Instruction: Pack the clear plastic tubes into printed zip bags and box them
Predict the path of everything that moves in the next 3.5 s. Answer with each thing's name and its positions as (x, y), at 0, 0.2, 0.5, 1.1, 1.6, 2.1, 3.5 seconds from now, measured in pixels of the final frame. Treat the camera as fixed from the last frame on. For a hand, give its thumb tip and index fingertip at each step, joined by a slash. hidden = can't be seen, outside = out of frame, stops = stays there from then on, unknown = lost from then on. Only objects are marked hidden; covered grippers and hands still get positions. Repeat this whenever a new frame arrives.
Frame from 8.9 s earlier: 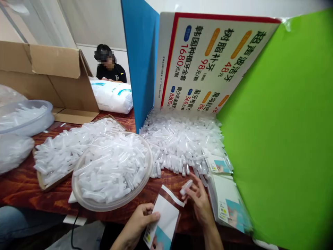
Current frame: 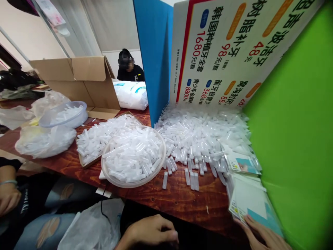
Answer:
printed zip bag: hidden (249, 206) (163, 208) (152, 214) (157, 221) (152, 211) (146, 209)
clear plastic tube: (187, 176) (187, 176) (187, 176) (172, 186) (162, 202) hidden hidden
left hand: (175, 233)/(177, 242) (184, 209)/(192, 207) (165, 197)/(168, 194) (153, 208)/(157, 206) (162, 211)/(166, 212) (154, 202)/(159, 200) (148, 210)/(157, 187)

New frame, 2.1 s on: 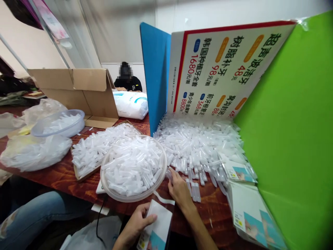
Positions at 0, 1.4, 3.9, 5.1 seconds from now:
printed zip bag: (249, 212) (249, 212) (194, 207) (173, 232)
left hand: (157, 216)/(162, 213) (153, 225)/(159, 199) (173, 202)/(179, 201) (171, 221)/(170, 225)
right hand: (171, 180)/(168, 169) (156, 163)/(153, 151) (196, 233)/(188, 222) (190, 208)/(194, 208)

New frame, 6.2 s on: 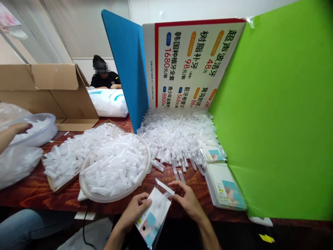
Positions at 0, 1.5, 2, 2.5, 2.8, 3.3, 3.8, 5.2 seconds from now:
printed zip bag: (153, 215) (155, 221) outside hidden hidden hidden hidden hidden
printed zip bag: (225, 187) (225, 187) (225, 187) (225, 187) (228, 189) (227, 189) (163, 195) (151, 220)
printed zip bag: hidden hidden hidden hidden hidden hidden (201, 216) (199, 204)
left hand: (153, 199)/(154, 203) (156, 208)/(155, 212) unknown
right hand: (168, 194)/(166, 188) (178, 203)/(169, 209) outside (231, 206)/(224, 188) (229, 211)/(221, 204) (231, 208)/(226, 200) (178, 204)/(173, 199) (164, 189)/(166, 189)

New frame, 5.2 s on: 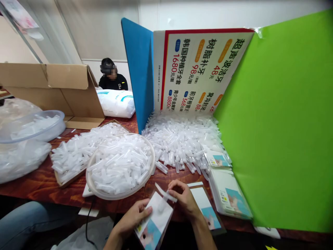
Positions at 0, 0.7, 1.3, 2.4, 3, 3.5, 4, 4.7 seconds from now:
printed zip bag: (155, 220) (147, 212) (154, 217) (141, 220) (153, 213) (186, 209) hidden hidden
printed zip bag: (205, 208) (205, 208) (205, 208) (205, 208) (205, 208) (205, 208) (205, 208) (201, 200)
clear plastic tube: (162, 167) (160, 167) (157, 201) hidden hidden hidden hidden hidden
left hand: (154, 208)/(159, 209) (150, 214)/(151, 193) (156, 221)/(159, 202) (143, 218)/(145, 197) (157, 212)/(158, 198) (169, 217)/(169, 198) (174, 201)/(172, 199) (172, 198)/(178, 212)
right hand: (168, 190)/(170, 190) (163, 171)/(161, 169) (161, 194)/(160, 190) (133, 171)/(132, 168) (163, 182)/(167, 186) (198, 206)/(195, 205) unknown

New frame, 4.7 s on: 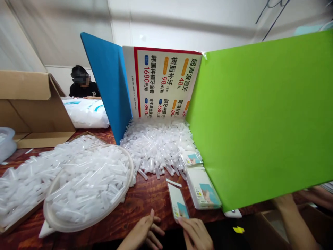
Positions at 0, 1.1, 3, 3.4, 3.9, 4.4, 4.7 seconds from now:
printed zip bag: (178, 202) (145, 217) (138, 213) (135, 217) (126, 229) (122, 246) outside
clear plastic tube: hidden hidden hidden (150, 184) (128, 229) hidden hidden
left hand: (152, 208)/(160, 222) (141, 227)/(148, 219) (133, 201)/(140, 193) (133, 211)/(139, 203) (128, 221)/(134, 211) outside/(129, 229) outside/(122, 231)
right hand: (184, 232)/(173, 225) (160, 196)/(161, 192) (157, 171)/(156, 170) (154, 181)/(153, 180) (137, 197)/(140, 202) (115, 196)/(116, 197) (117, 188)/(115, 190)

